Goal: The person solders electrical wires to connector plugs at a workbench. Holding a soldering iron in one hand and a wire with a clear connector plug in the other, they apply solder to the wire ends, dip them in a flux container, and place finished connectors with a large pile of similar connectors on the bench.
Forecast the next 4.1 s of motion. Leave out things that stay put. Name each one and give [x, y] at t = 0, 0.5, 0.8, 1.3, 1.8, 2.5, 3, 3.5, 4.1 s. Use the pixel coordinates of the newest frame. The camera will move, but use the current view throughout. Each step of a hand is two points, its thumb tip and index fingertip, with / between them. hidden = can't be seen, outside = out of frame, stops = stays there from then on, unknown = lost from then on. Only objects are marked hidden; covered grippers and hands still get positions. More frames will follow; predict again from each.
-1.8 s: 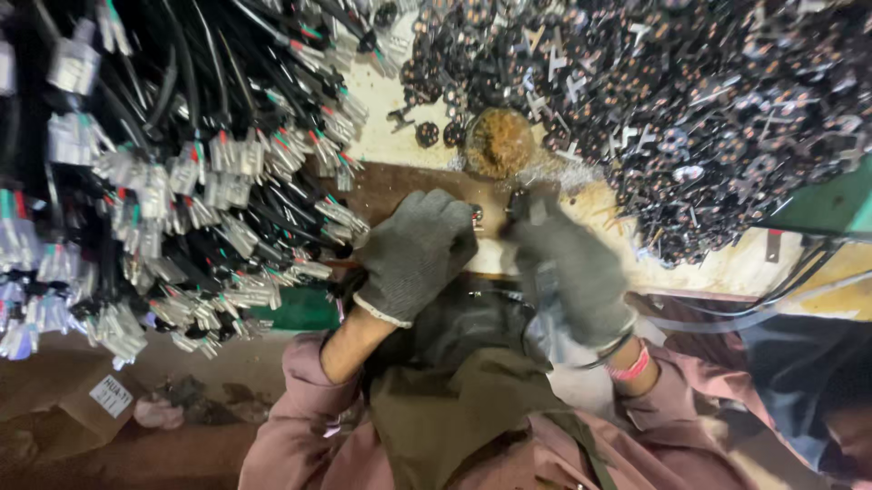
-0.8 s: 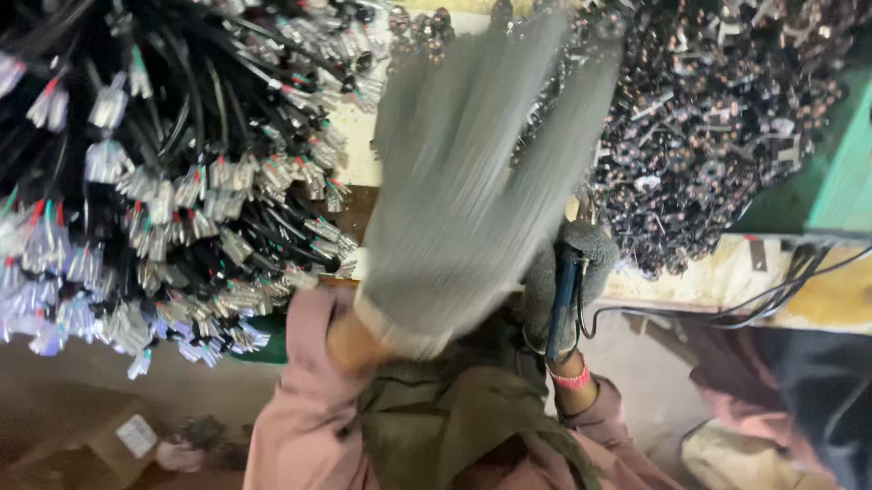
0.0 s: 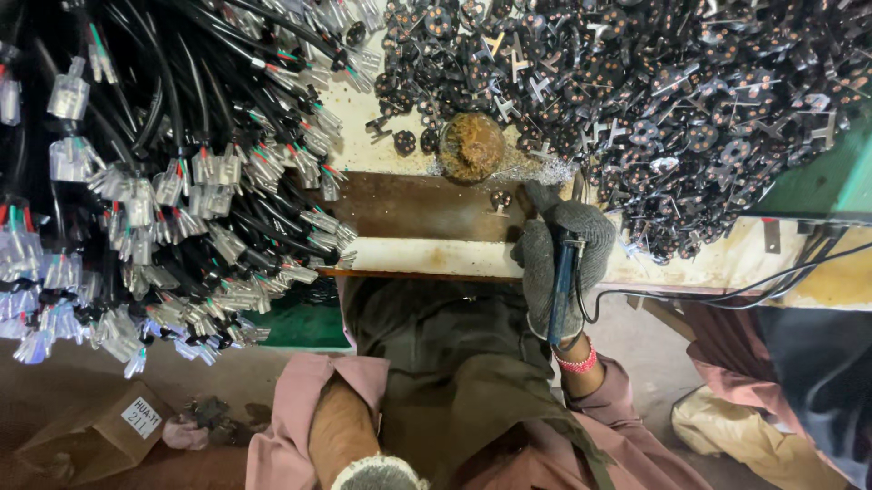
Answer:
blue-handled soldering iron: [567, 259] [568, 257] [569, 256] [571, 255] [570, 256] [567, 256] [565, 253] [571, 305] [559, 282]
black cable with red and green wires: hidden hidden hidden hidden hidden hidden hidden [438, 308] [436, 289]
left hand: [416, 422]/[431, 394] [430, 427]/[448, 396] [427, 427]/[445, 392] [425, 408]/[441, 366] [421, 416]/[436, 373] [185, 171]/[107, 89] [221, 245]/[171, 186] [440, 332]/[448, 292] [464, 277]/[467, 261]
right hand: [530, 227]/[559, 216] [536, 228]/[564, 219] [533, 226]/[560, 218] [536, 228]/[564, 217] [535, 227]/[559, 218] [531, 228]/[554, 218] [530, 228]/[558, 214] [549, 269]/[528, 255] [509, 281]/[546, 245]

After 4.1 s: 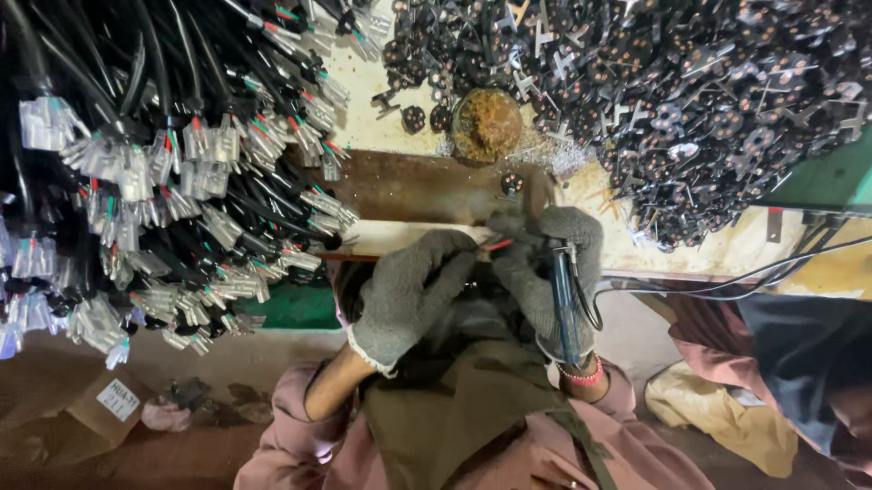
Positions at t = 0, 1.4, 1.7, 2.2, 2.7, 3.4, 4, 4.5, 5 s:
blue-handled soldering iron: [561, 267] [573, 264] [574, 258] [551, 244] [565, 292] [558, 276] [554, 274] [553, 285] [547, 282]
black cable with red and green wires: [436, 272] [447, 279] [419, 227] [419, 229] [351, 264] [339, 253] [347, 265] [353, 274] [355, 274]
round black contact plate with metal tab: [511, 182] [511, 182] [511, 182] [505, 192] [492, 202] stops
left hand: [467, 261]/[470, 244] [491, 275]/[491, 264] [456, 210]/[443, 205] [451, 218]/[444, 214] [477, 215]/[469, 217] [448, 181]/[436, 188] [432, 177]/[419, 182] [480, 215]/[468, 217] [479, 222]/[472, 219]
right hand: [510, 265]/[550, 230] [525, 252]/[540, 233] [512, 218]/[544, 189] [511, 213]/[533, 196] [540, 263]/[545, 245] [537, 262]/[550, 242] [532, 257]/[542, 240] [539, 279]/[546, 251] [519, 263]/[528, 248]

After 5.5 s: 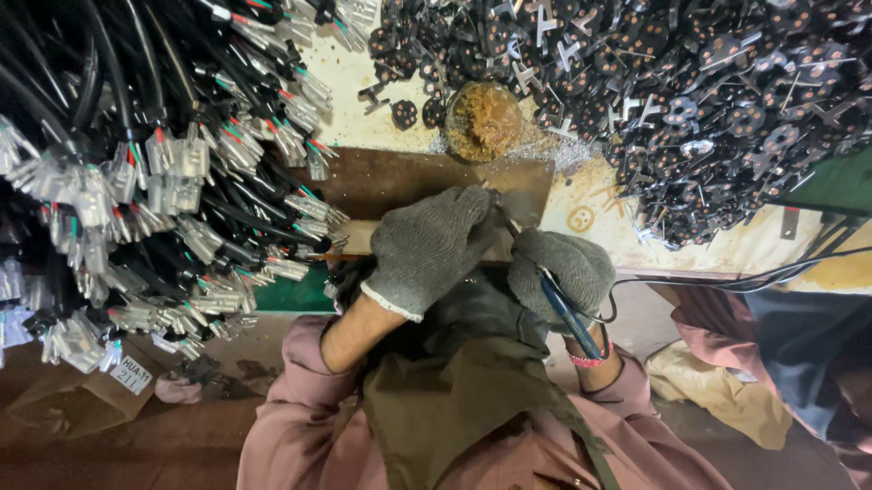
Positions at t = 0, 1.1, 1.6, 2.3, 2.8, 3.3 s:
blue-handled soldering iron: [545, 279] [549, 282] [554, 273] [560, 274] [618, 320] [560, 270]
right hand: [517, 262]/[527, 242] [519, 268]/[530, 246] [521, 254]/[525, 237] [529, 247]/[534, 230] [555, 252]/[568, 230] [511, 238]/[515, 222]

